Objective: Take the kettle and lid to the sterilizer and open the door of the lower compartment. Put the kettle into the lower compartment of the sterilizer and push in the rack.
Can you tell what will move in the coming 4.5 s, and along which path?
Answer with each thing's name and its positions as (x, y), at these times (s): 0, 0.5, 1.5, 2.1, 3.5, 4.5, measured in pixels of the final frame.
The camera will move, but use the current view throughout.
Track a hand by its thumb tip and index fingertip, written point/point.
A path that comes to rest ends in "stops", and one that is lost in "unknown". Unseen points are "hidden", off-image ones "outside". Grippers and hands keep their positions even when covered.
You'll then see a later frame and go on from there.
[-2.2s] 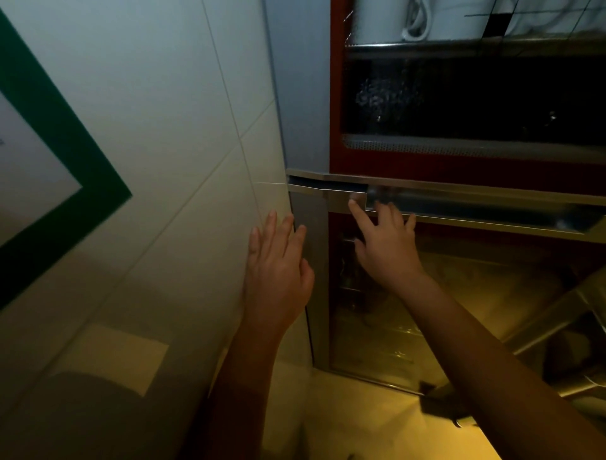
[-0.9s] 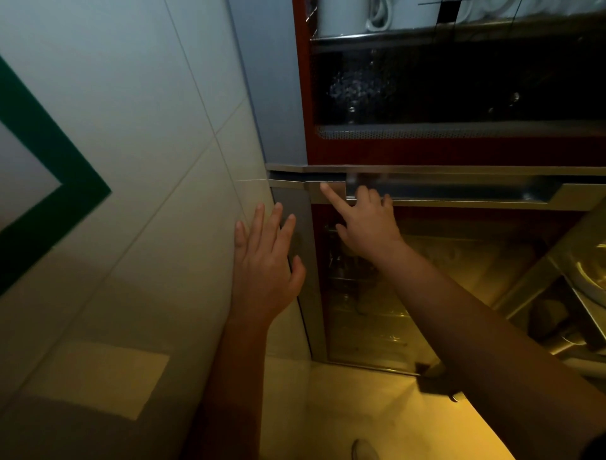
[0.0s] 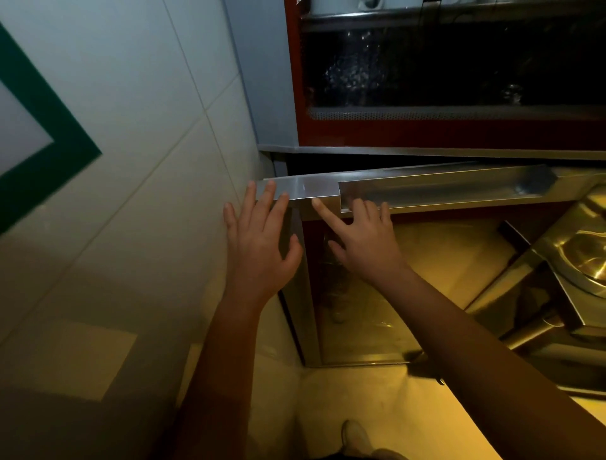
metal-framed glass sterilizer door: (436, 270) (427, 266) (429, 282) (445, 303) (496, 363) (537, 418)
left hand: (295, 232)/(282, 192) (271, 243)/(262, 201) (278, 274)/(267, 231) (309, 339)/(299, 284) (430, 424)/(427, 354) outside
right hand: (333, 243)/(323, 195) (285, 210)/(280, 162) (285, 262)/(289, 224) (307, 338)/(310, 286) (434, 452)/(427, 362) outside

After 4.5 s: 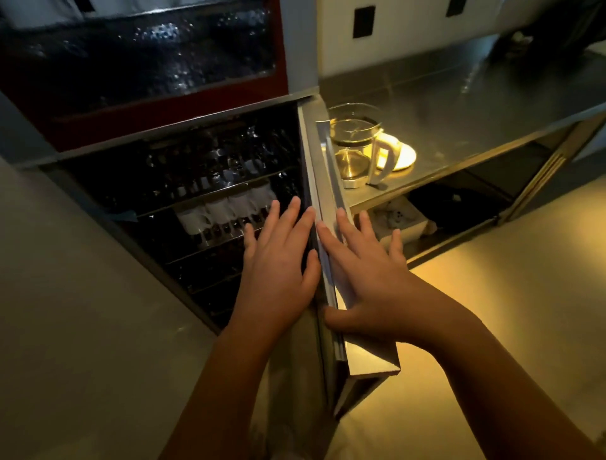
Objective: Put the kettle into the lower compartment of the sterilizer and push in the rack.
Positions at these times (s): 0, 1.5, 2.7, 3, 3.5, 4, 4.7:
metal-framed glass sterilizer door: (336, 275) (370, 259) (351, 258) (341, 169) stops
left hand: (315, 244)/(312, 196) (436, 253)/(459, 214) (320, 178)/(332, 144) (324, 155)/(334, 123) (359, 113)/(368, 89) (367, 98)/(379, 78) (371, 104)/(381, 92)
right hand: (310, 306)/(315, 209) (428, 276)/(449, 211) (315, 199)/(329, 152) (321, 179)/(326, 129) (354, 136)/(358, 103) (367, 142)/(369, 106) (368, 156)/(369, 121)

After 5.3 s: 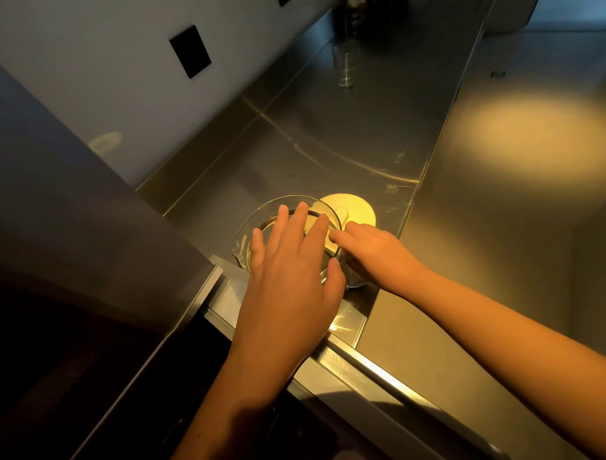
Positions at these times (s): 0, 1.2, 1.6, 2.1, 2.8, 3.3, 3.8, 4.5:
glass kettle with white handle and base: (292, 245) (326, 165) (364, 146) (404, 117) hidden hidden hidden hidden
left hand: (338, 253)/(327, 208) (262, 216)/(276, 188) (295, 206)/(314, 224) (276, 222)/(327, 232) unknown
right hand: (350, 271)/(334, 244) (392, 167)/(376, 119) (449, 142)/(437, 78) (540, 90)/outside unknown

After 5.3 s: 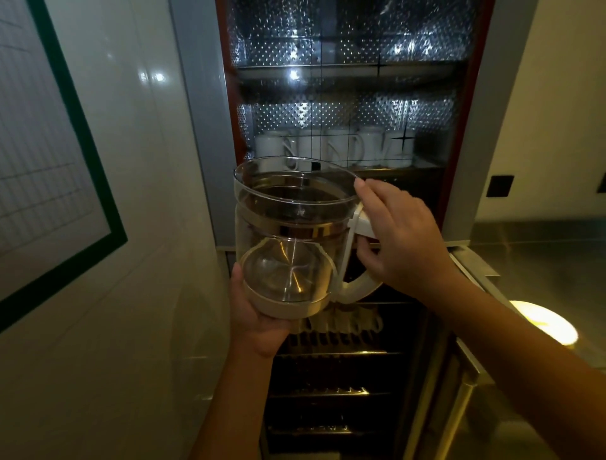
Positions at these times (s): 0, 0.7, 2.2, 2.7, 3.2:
glass kettle with white handle and base: (294, 239) (294, 235) (284, 229) (292, 244) (301, 260)
right hand: (358, 229)/(361, 176) (382, 266)/(368, 258) (364, 261)/(375, 265) unknown

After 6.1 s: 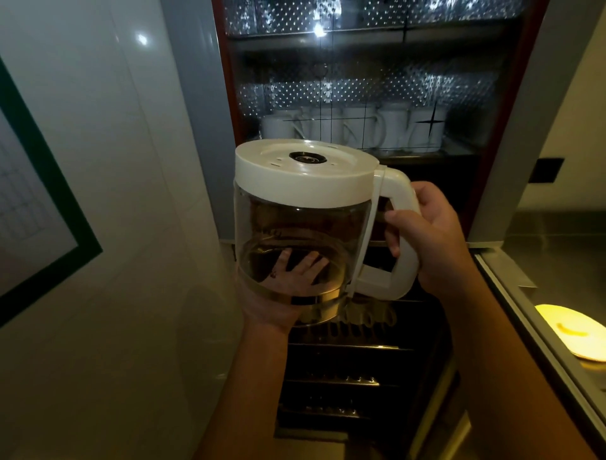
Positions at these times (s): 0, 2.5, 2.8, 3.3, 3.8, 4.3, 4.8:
glass kettle with white handle and base: (303, 228) (310, 334) (304, 351) (306, 378) (309, 399) (321, 414) (344, 407)
right hand: (385, 211)/(387, 193) (352, 355)/(349, 349) (341, 364)/(341, 370) (337, 391)/(342, 394) (339, 406)/(342, 408) (352, 410)/(354, 410) (374, 407)/(374, 409)

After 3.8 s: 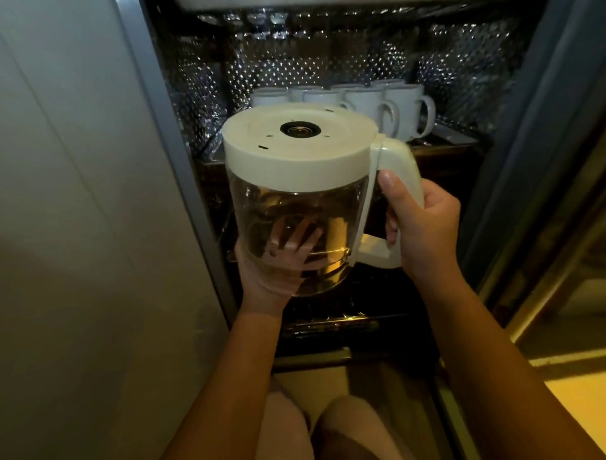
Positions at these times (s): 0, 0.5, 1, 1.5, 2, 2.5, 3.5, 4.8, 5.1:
glass kettle with white handle and base: (298, 197) (332, 218) (374, 225) (382, 225) (384, 212) (379, 196) (387, 192) (396, 193) (396, 193)
left hand: (253, 221)/(304, 210) (261, 248)/(296, 238) (274, 243)/(303, 240) (296, 233)/(330, 234) (309, 222)/(340, 223) (324, 212)/(356, 212) (336, 211)/(360, 211) (367, 238)/(359, 216) (351, 261)/(338, 218)
right hand: (381, 169)/(382, 194) (403, 207)/(399, 221) (434, 218)/(429, 233) (430, 224)/(435, 236) (419, 214)/(424, 227) (408, 193)/(413, 207) (408, 182)/(412, 193) (379, 271)/(396, 240) (360, 267)/(370, 231)

